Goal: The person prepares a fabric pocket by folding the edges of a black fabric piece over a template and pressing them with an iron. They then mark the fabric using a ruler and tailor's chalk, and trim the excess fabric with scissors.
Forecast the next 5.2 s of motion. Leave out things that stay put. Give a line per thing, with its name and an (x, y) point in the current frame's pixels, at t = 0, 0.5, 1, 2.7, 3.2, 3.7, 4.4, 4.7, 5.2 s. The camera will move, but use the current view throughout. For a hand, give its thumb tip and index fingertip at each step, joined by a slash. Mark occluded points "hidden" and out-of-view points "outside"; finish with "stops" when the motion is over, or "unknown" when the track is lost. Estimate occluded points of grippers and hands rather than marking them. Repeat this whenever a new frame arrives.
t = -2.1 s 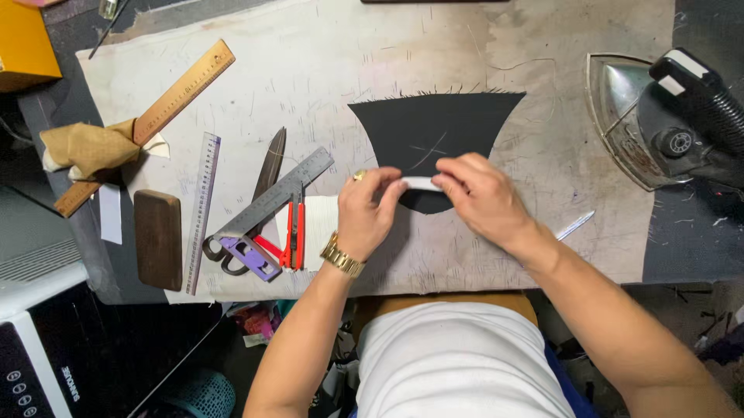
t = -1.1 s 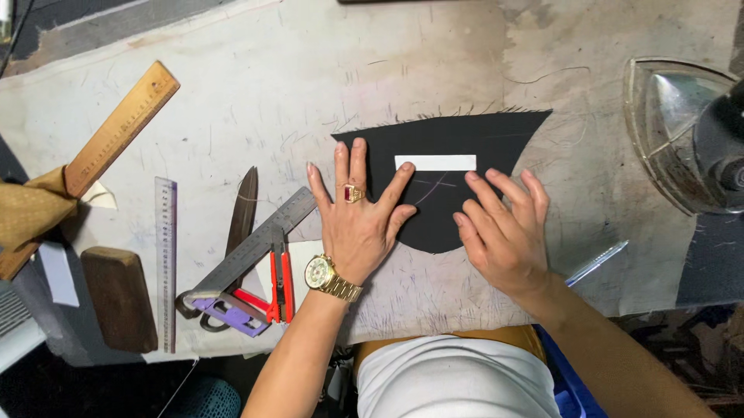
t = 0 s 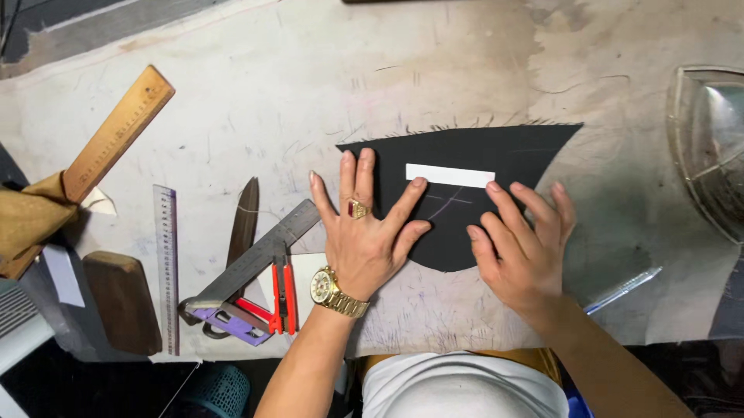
steam iron: (711, 151) (711, 151) (711, 151) (711, 151) (711, 151) outside (573, 185) (457, 199) (455, 180)
left hand: (430, 222)/(426, 180) (428, 222)/(422, 180) (434, 216)/(428, 176) outside unknown

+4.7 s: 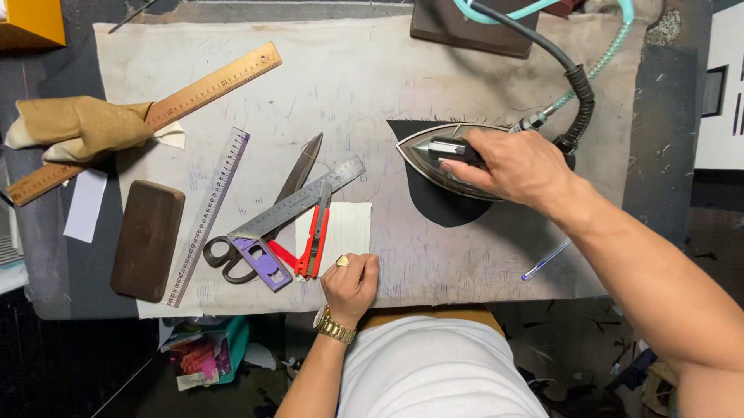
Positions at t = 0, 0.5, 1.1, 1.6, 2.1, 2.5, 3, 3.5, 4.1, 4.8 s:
red utility knife: (315, 237) (315, 237) (339, 258) (316, 265) outside outside stops
try square with purple handle: (291, 207) (291, 207) (291, 207) (291, 207) (310, 201) (289, 207) hidden hidden hidden hidden
left hand: (374, 256)/(373, 262) (361, 260)/(362, 266) (345, 292)/(328, 269) (299, 296)/(310, 310) (4, 72)/outside (73, 94)/(82, 60) unknown
right hand: (449, 168)/(468, 149) (448, 160)/(485, 149) (371, 254)/(366, 255) (305, 264)/(295, 276) (242, 291)/(276, 244) (244, 290)/(259, 261) unknown

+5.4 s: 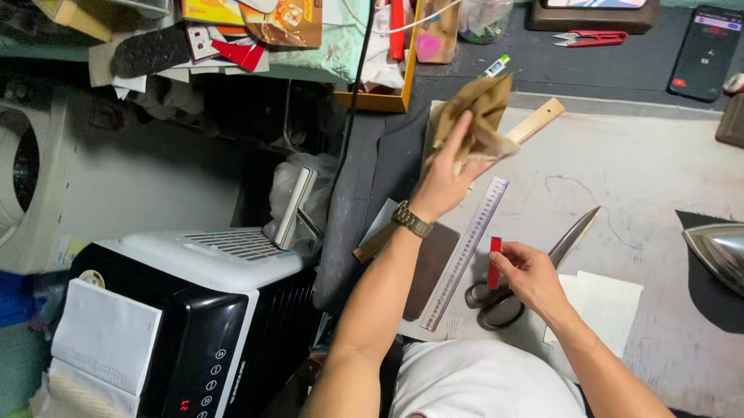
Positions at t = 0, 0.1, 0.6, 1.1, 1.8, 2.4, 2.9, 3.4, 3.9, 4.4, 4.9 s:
small flat red case: (494, 261) (497, 259) (486, 255) (486, 179) (509, 39) stops
wooden ruler: (471, 174) (471, 174) (452, 189) (456, 181) stops
white fabric square: (599, 311) (599, 311) (599, 311) (599, 311) (599, 311) (599, 311) (584, 301) (655, 279) (297, 129) outside hidden
loose dark thread: (585, 192) (585, 192) (585, 192) (568, 181) outside hidden hidden hidden hidden hidden hidden
left hand: (478, 159)/(469, 113) (443, 175)/(451, 160) (358, 218)/(346, 208) (483, 193)/(486, 192) (498, 50)/(504, 25) (509, 122)/(513, 114) (548, 303)/(537, 285) (304, 97)/(282, 53) (225, 31)/outside (240, 45)/outside (344, 105)/(346, 94)
right hand: (492, 253)/(491, 251) (496, 251)/(494, 250) (483, 248)/(482, 246) (575, 192)/(588, 180) outside (682, 388)/(694, 389) (616, 314)/(635, 316) (625, 280)/(634, 277) (324, 114)/(326, 133) (289, 15)/(316, 9) (596, 344)/(589, 334)

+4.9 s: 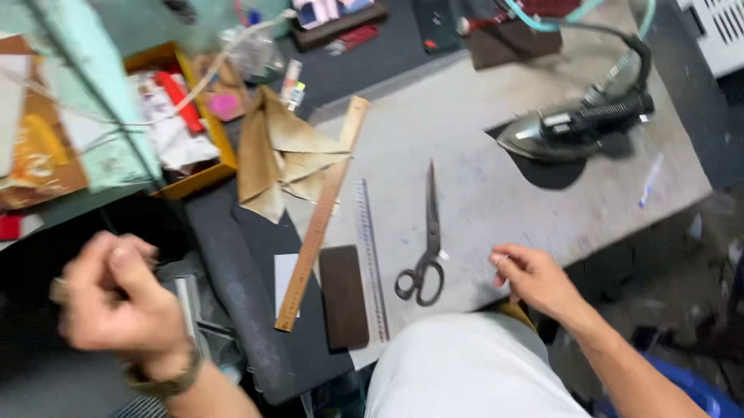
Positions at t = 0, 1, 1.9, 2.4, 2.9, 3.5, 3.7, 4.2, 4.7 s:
tan cloth: (282, 153) (282, 153) (225, 108) (232, 117) stops
wooden ruler: (322, 212) (322, 212) (322, 212) (304, 193) (296, 204) stops
large tailor's scissors: (432, 238) (400, 139) (397, 128) stops
white rectangular template: (286, 282) (286, 282) (286, 282) (286, 282) (281, 298) (424, 220) (455, 206) (481, 205) (471, 206)
clear plastic ruler: (371, 260) (371, 260) (371, 260) (371, 260) (371, 260) (371, 260) (371, 260) (371, 260) (356, 242)
left hand: (133, 247)/(126, 237) (413, 146)/(396, 148) (218, 142)/(214, 127) (300, 297)/(282, 295) (319, 313)/(301, 304) (362, 276)/(358, 265) (429, 224)/(425, 216) (488, 204)/(495, 211) (411, 240)/(394, 226)
right hand: (494, 258)/(486, 252) (468, 273)/(463, 266) (415, 203)/(409, 201) (326, 266)/(312, 258) (271, 282)/(259, 283) (434, 218)/(422, 207) (472, 204)/(459, 195) (489, 205)/(475, 198) (513, 213)/(510, 202)

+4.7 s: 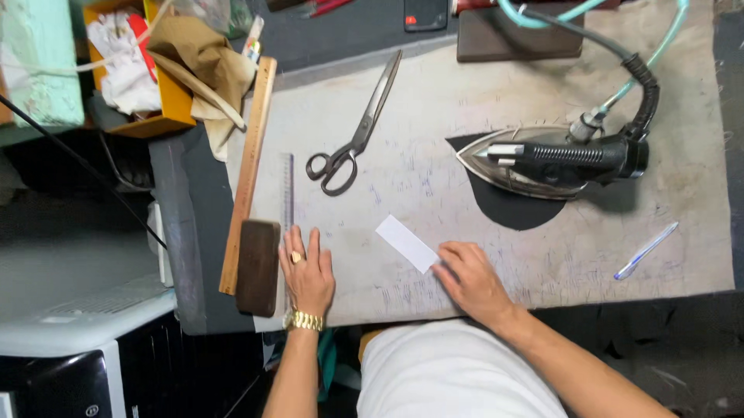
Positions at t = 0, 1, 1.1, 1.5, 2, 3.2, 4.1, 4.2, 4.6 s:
large tailor's scissors: (362, 131) (362, 131) (362, 131) (362, 131) (351, 121) (335, 162) stops
blue ballpoint pen: (646, 251) (411, 259) (407, 247) (346, 181) (278, 108) stops
left hand: (327, 250)/(317, 230) (416, 262)/(420, 270) (408, 246)/(410, 259) (329, 104)/(327, 120) (366, 161)/(367, 138) (397, 249)/(391, 223) (404, 258)/(408, 239) stops
right hand: (439, 266)/(439, 253) (420, 286)/(423, 271) (410, 274)/(412, 264) (402, 239)/(407, 226) (431, 257)/(430, 251) (415, 254)/(425, 239) (430, 241)/(430, 236) (426, 246)/(424, 244) (418, 259)/(416, 258)

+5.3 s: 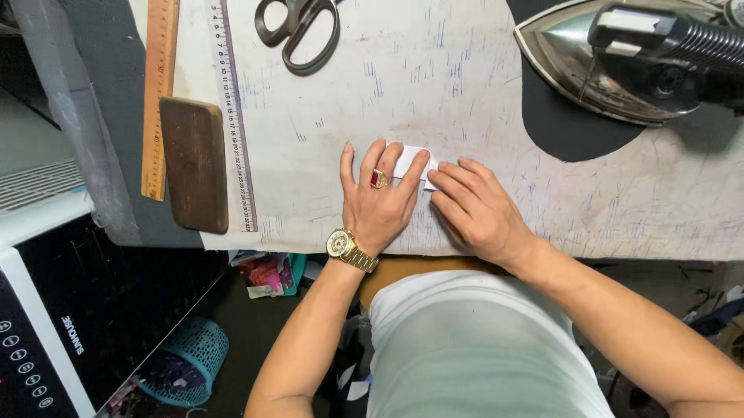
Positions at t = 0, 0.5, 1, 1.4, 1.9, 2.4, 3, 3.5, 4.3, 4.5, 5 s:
white rectangular template: (412, 164) (424, 172) (429, 180) (430, 182) (434, 175) (432, 166) (429, 165) (435, 164) stops
left hand: (416, 176)/(426, 151) (409, 177)/(408, 160) (401, 175)/(400, 157) (402, 178)/(402, 162) (421, 189)/(428, 169) (428, 188)/(438, 164) (433, 181)/(445, 155) stops
right hand: (433, 198)/(431, 193) (458, 179)/(464, 163) outside outside (456, 177)/(466, 161) (458, 165)/(461, 143) (452, 197)/(450, 195) (457, 183)/(455, 181) (456, 193)/(455, 191) (455, 202)/(453, 197) (455, 202)/(453, 196)

